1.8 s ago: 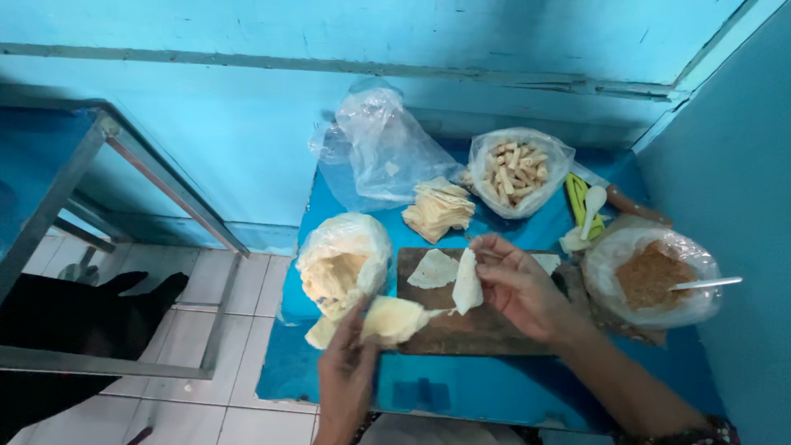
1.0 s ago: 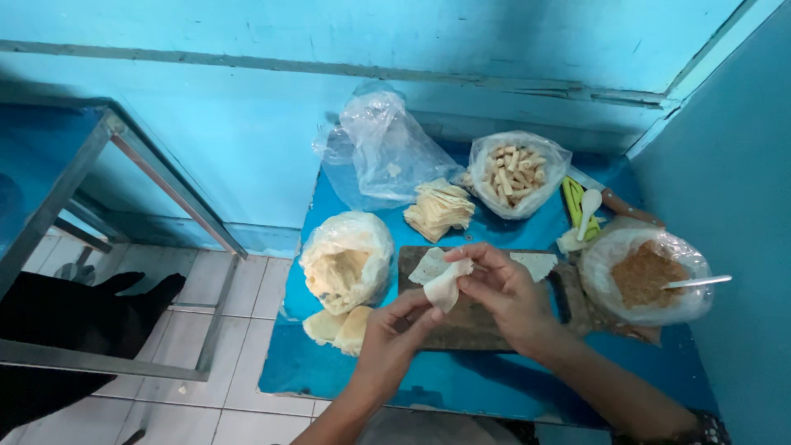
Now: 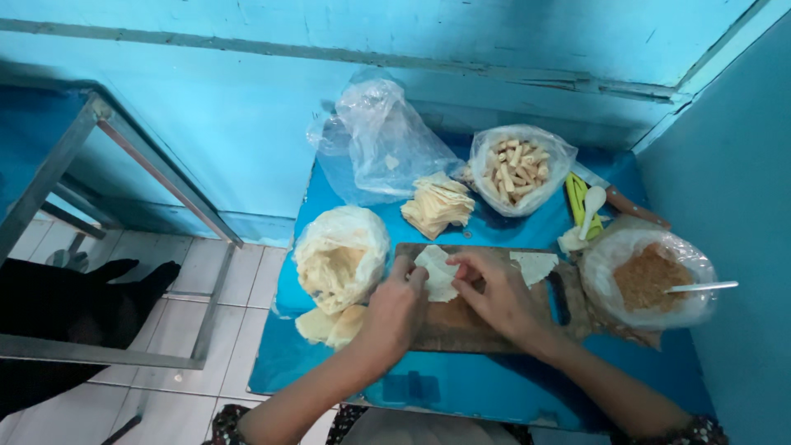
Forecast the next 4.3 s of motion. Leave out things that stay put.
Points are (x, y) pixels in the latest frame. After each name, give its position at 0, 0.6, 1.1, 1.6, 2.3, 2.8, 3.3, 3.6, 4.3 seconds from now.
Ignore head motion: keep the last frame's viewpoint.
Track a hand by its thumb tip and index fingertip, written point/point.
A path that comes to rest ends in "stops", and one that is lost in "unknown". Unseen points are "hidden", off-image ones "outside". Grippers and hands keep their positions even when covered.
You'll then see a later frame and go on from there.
small stack of pastry wrappers: (347, 326) (347, 326) (357, 326) (364, 326) (363, 334) (442, 319) (425, 321) (426, 323) (418, 329)
left hand: (420, 293)/(422, 281) (416, 307)/(420, 284) (395, 326)/(393, 304) (361, 334)/(339, 310) (355, 337)/(344, 336) (396, 344)/(375, 308) (393, 325)/(416, 324) (388, 331)/(423, 328) (431, 347)/(432, 328)
right hand: (455, 284)/(452, 259) (453, 259)/(439, 235) (466, 269)/(461, 247) (466, 274)/(460, 254) (434, 338)/(421, 318) (451, 313)/(441, 297) (450, 316)/(455, 274) (440, 327)/(442, 305) (450, 312)/(448, 280)

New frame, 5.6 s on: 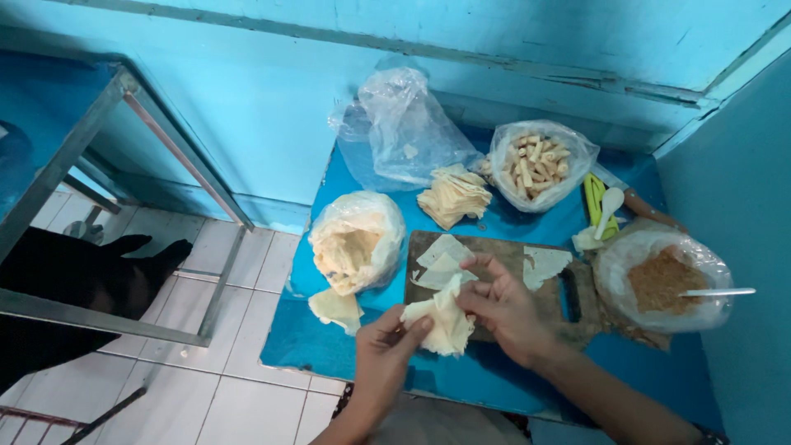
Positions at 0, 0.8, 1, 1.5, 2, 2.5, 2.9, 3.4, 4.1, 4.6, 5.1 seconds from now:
small stack of pastry wrappers: (438, 323) (349, 327) (352, 326) (344, 324) stops
thin triangular pastry wrapper: (452, 294) (438, 297) (434, 298) (447, 293) (453, 304) stops
left hand: (429, 323)/(433, 314) (349, 325)/(331, 296) (358, 323)/(344, 304) (412, 343)/(417, 311) (430, 340)/(415, 315) (349, 298)/(308, 268) (316, 232)/(295, 212) (322, 262)/(293, 228) (420, 296)/(420, 272) (430, 298)/(428, 274) (434, 300)/(432, 273)
right hand: (460, 298)/(460, 268) (472, 295)/(468, 273) (462, 326)/(443, 299) (458, 333)/(440, 311) (559, 258)/(551, 225) (403, 248)/(362, 240) (383, 246)/(384, 243) (382, 242)/(377, 240) (462, 241)/(445, 248) (471, 297)/(445, 272) (475, 302)/(442, 280)

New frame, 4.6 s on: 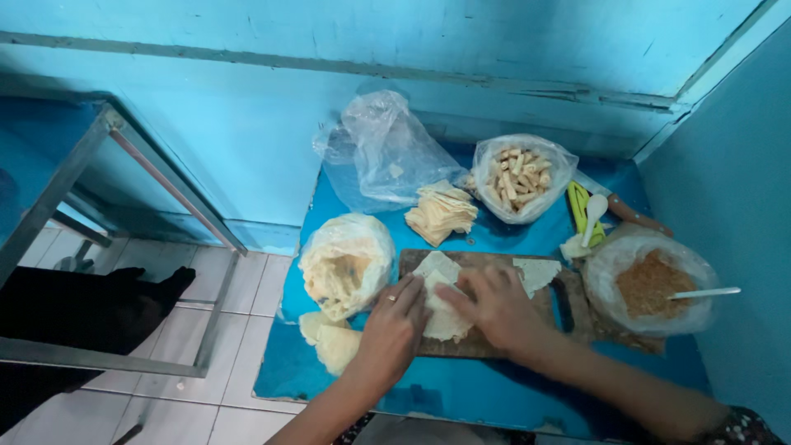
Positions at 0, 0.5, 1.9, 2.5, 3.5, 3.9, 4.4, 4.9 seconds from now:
left hand: (426, 314)/(423, 289) (430, 316)/(427, 289) (441, 312)/(439, 286) (437, 317)/(435, 309) (428, 320)/(430, 295) (426, 317)/(431, 288) (426, 322)/(424, 310) (403, 332)/(409, 311)
right hand: (467, 310)/(440, 287) (471, 315)/(437, 295) (479, 246)/(437, 231) (374, 254)/(358, 279) (471, 278)/(452, 260) (484, 304)/(454, 301) (496, 314)/(494, 303) (620, 296)/(619, 267)

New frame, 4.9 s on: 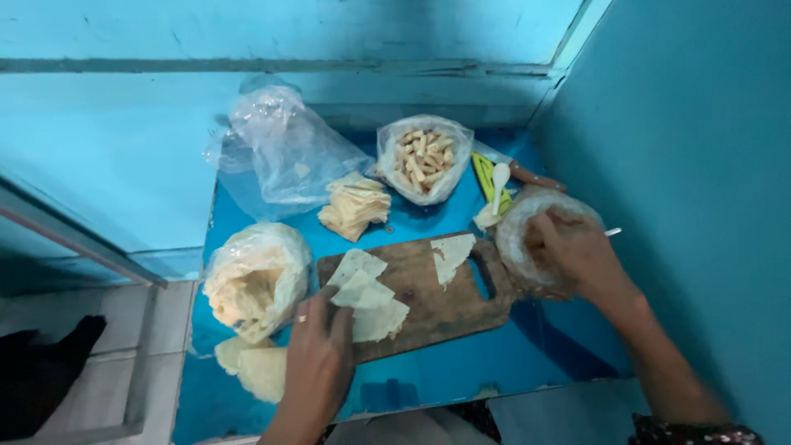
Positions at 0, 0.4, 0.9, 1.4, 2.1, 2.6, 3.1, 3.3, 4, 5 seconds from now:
left hand: (346, 333)/(348, 310) (357, 345)/(344, 331) (357, 337)/(356, 329) (358, 338)/(353, 329) (357, 337)/(354, 331) (350, 340)/(348, 323) (368, 333)/(367, 316) (364, 338)/(369, 307) (376, 346)/(375, 325) (374, 326)/(370, 319)
right hand: (540, 251)/(534, 226) (543, 263)/(524, 236) (516, 241)/(533, 197) (386, 330)/(382, 319) (420, 300)/(413, 270) (414, 310)/(407, 271) (406, 309)/(402, 269) (407, 312)/(406, 267) (400, 325)/(399, 304) (396, 320)/(393, 305)

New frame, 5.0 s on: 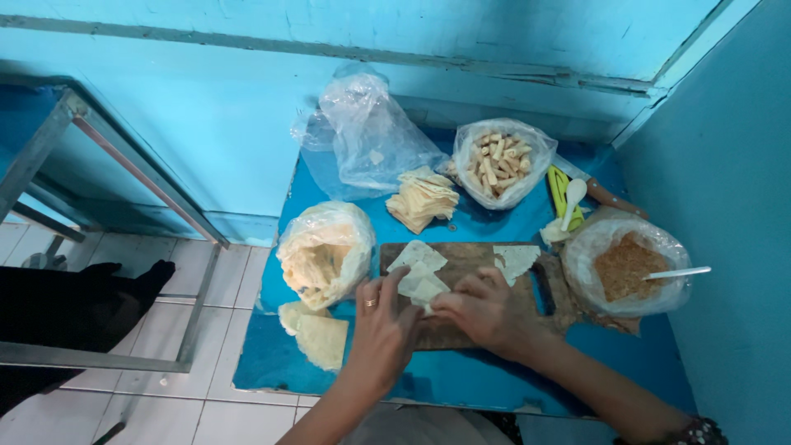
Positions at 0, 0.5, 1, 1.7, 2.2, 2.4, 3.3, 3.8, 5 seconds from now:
thin triangular pastry wrapper: (426, 303) (424, 295) (423, 289) (425, 287) (426, 284) (423, 284) (430, 274) (507, 164) hidden
left hand: (416, 319)/(413, 312) (416, 307)/(414, 299) (415, 303)/(416, 290) (410, 299)/(418, 278) (407, 313)/(412, 277) (406, 320)/(407, 278) (416, 323)/(414, 293) (419, 332)/(418, 309) (393, 315)/(386, 301)
right hand: (438, 318)/(438, 303) (433, 296)/(433, 271) (435, 294)/(434, 269) (436, 282)/(431, 262) (432, 264)/(428, 247) (436, 284)/(434, 271) (437, 282)/(435, 249) (499, 178)/(515, 147) (598, 301)/(576, 252)

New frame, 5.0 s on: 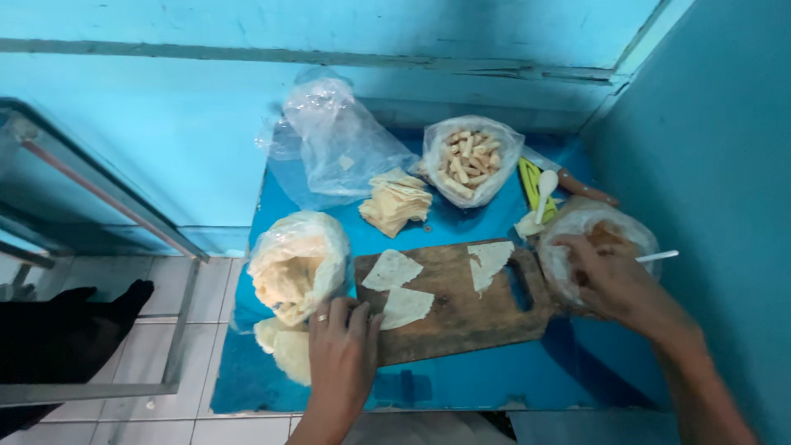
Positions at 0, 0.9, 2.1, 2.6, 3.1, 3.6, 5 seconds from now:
thin triangular pastry wrapper: (407, 307) (407, 307) (407, 307) (407, 307) (407, 307) (401, 311) (386, 312)
left hand: (377, 320)/(370, 306) (391, 329)/(387, 317) (356, 337)/(361, 316) (368, 333)/(373, 312) (381, 338)/(386, 312) (392, 337)/(403, 299) (406, 323)/(404, 302)
right hand: (579, 287)/(554, 241) (415, 313)/(404, 269) (577, 282)/(577, 242) (546, 266)/(560, 223) (417, 312)/(403, 282) (445, 314)/(443, 302) (423, 317)/(420, 298)

